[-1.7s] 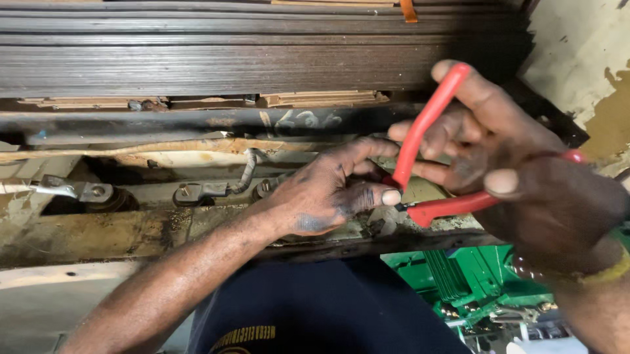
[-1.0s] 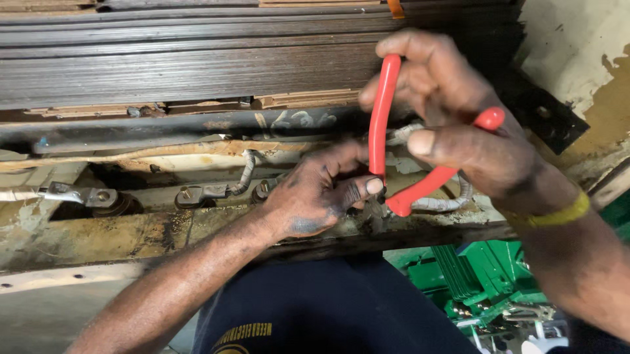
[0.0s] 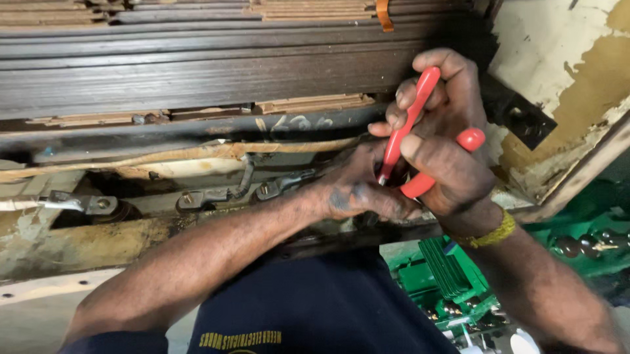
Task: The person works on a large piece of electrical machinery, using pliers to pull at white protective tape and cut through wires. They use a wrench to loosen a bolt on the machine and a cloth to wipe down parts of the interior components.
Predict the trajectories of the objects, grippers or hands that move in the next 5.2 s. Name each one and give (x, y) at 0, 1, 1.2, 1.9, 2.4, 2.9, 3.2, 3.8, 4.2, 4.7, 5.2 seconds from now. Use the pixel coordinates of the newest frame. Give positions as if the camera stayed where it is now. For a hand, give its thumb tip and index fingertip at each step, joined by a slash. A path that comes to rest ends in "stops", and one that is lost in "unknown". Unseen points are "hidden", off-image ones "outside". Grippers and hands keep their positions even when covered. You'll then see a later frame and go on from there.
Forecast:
red-handled pliers: (402, 175) (493, 235) (562, 289) (496, 276) (426, 274) (552, 296) (514, 295) (518, 277) (497, 244) (400, 176) (377, 168)
left hand: (409, 214)/(422, 180) (365, 272)/(362, 213) (358, 257)/(365, 211) (351, 261)/(358, 212) (336, 274)/(305, 197) (343, 275)/(319, 209) (344, 282)/(318, 227) (342, 277)/(322, 230) (328, 238)/(320, 190) (390, 163)/(406, 158) (371, 141)/(388, 158)
right hand: (409, 149)/(421, 77) (520, 311)/(598, 216) (491, 309)/(568, 233) (488, 313)/(540, 278) (471, 338)/(502, 328) (470, 317)/(496, 320) (463, 320)/(486, 317) (428, 322)/(442, 301) (522, 283)/(518, 237) (453, 124)/(426, 66) (402, 121)/(382, 50)

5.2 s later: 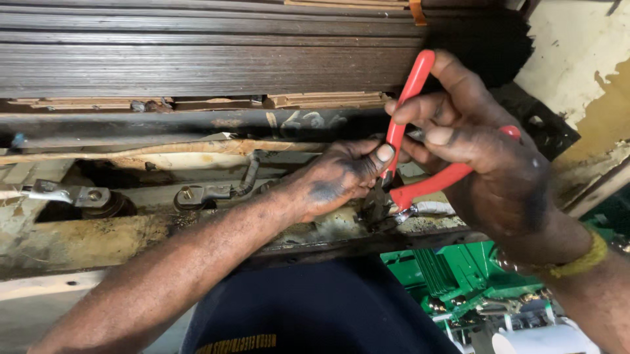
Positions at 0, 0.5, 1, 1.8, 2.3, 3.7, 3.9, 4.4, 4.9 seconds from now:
red-handled pliers: (399, 179) (409, 169) (422, 166) (405, 134) (421, 143) (509, 261) (615, 297) (508, 277) (444, 277)
left hand: (392, 148)/(405, 166) (421, 208)/(425, 144) (415, 219)/(426, 147) (417, 161)/(402, 142) (422, 161)/(397, 143) (373, 255)/(376, 229) (372, 252)/(374, 224) (370, 252)/(358, 228) (374, 255)/(369, 230)
right hand: (441, 135)/(418, 52) (430, 142)/(427, 59) (426, 172)/(423, 67) (419, 162)/(399, 62) (451, 183)/(411, 80) (533, 288)/(544, 267) (533, 290)/(552, 264) (529, 291)/(567, 257) (533, 297)/(592, 255)

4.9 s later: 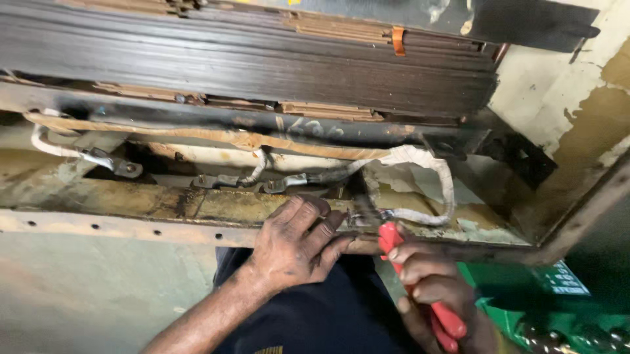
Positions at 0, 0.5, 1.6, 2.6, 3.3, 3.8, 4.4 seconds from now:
red-handled pliers: (399, 254) (513, 277) (432, 216) (399, 255) (373, 219) (384, 229) (372, 221)
white tape-wrapped wire lead: (443, 216) (461, 213) (451, 171) (435, 205) (436, 209) stops
left hand: (346, 242)/(341, 215) (338, 220)/(355, 202) (328, 208)/(360, 187) (321, 210)/(350, 188) (388, 287)/(394, 226) (440, 278)/(472, 272) (433, 291)/(450, 285)
right hand: (477, 274)/(524, 230) (510, 300)/(575, 251) (445, 284)/(516, 179) (380, 311)/(431, 294) (379, 308)/(382, 316) (410, 299)/(406, 305) (410, 300)/(405, 299)

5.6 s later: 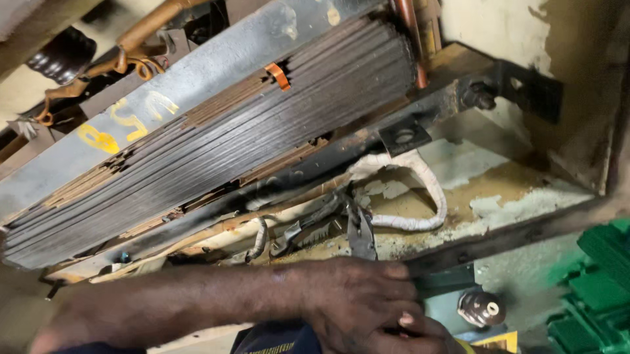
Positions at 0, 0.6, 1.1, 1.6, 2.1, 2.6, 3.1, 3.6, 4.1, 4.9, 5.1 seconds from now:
red-handled pliers: (363, 246) (381, 337) (458, 318) (387, 285) (382, 283) (388, 282) (385, 277) (373, 314) outside (473, 242) (429, 227)
white tape-wrapped wire lead: (436, 219) (433, 225) (443, 195) (433, 225) (427, 228) (435, 224) (420, 221) (417, 221) (417, 221) (440, 216) (436, 213)
left hand: outside/(437, 343) outside outside/(421, 327) outside/(344, 345) outside outside outside outside/(339, 342) outside/(548, 347) (350, 261)/(355, 235) (330, 254)/(347, 230)
right hand: (427, 334)/(427, 317) outside (435, 353)/(451, 335) outside outside outside outside/(444, 349) outside outside (483, 310)/(468, 288) (458, 299)/(436, 265)

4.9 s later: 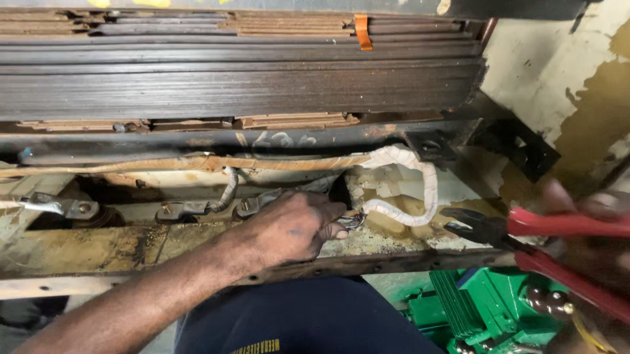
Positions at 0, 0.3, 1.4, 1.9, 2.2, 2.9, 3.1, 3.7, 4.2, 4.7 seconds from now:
red-handled pliers: (541, 241) (505, 220) (461, 244) (393, 231) (394, 228) (399, 179) (402, 197) (429, 226) (456, 195) (455, 191)
white tape-wrapped wire lead: (425, 218) (423, 214) (406, 217) (381, 213) (376, 215) (361, 199) (384, 205) (386, 204) (388, 207) (383, 200)
left hand: (342, 235)/(345, 212) (318, 223)/(343, 205) (299, 212)/(320, 203) (292, 212)/(285, 212) (287, 217)/(302, 203) (286, 213)/(312, 181) (296, 211)/(316, 190) (294, 214)/(285, 211) (154, 87)/(150, 100) (135, 82)/(138, 91)
right hand: (533, 294)/(521, 276) (517, 282)/(502, 252) (493, 306)/(484, 224) (357, 267)/(375, 179) (387, 286)/(367, 190) (412, 204)/(377, 162) (447, 253)/(386, 182) (478, 251)/(455, 167) (500, 215)/(490, 140) (516, 223)/(508, 137)

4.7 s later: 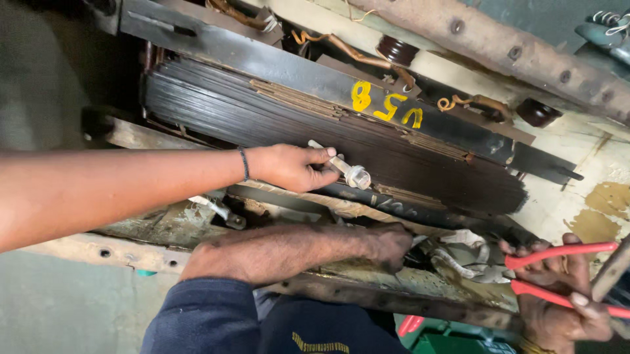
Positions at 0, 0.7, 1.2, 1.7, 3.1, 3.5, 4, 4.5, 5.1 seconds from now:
red-handled pliers: (532, 275) (546, 285) (533, 263) (499, 287) (516, 320) (542, 343) (496, 293) (472, 284) (467, 270)
white tape-wrapped wire lead: (471, 272) (477, 281) (463, 274) (469, 288) (472, 292) (470, 294) (482, 283) (472, 290) (469, 253)
left hand: (326, 144)/(328, 150) (377, 268)/(374, 262) (353, 277)/(349, 274) (373, 269)/(375, 263) (363, 268)/(390, 251) (387, 276)/(400, 272) (368, 270)/(384, 270) (374, 272)/(395, 273) (372, 270)/(399, 272)
right hand: (580, 300)/(567, 250) (565, 318)/(550, 251) (535, 298)/(504, 248) (498, 309)/(518, 288) (531, 339)/(568, 323) outside/(617, 343) (493, 309)/(527, 291) (469, 290)/(484, 273) (455, 280)/(472, 256)

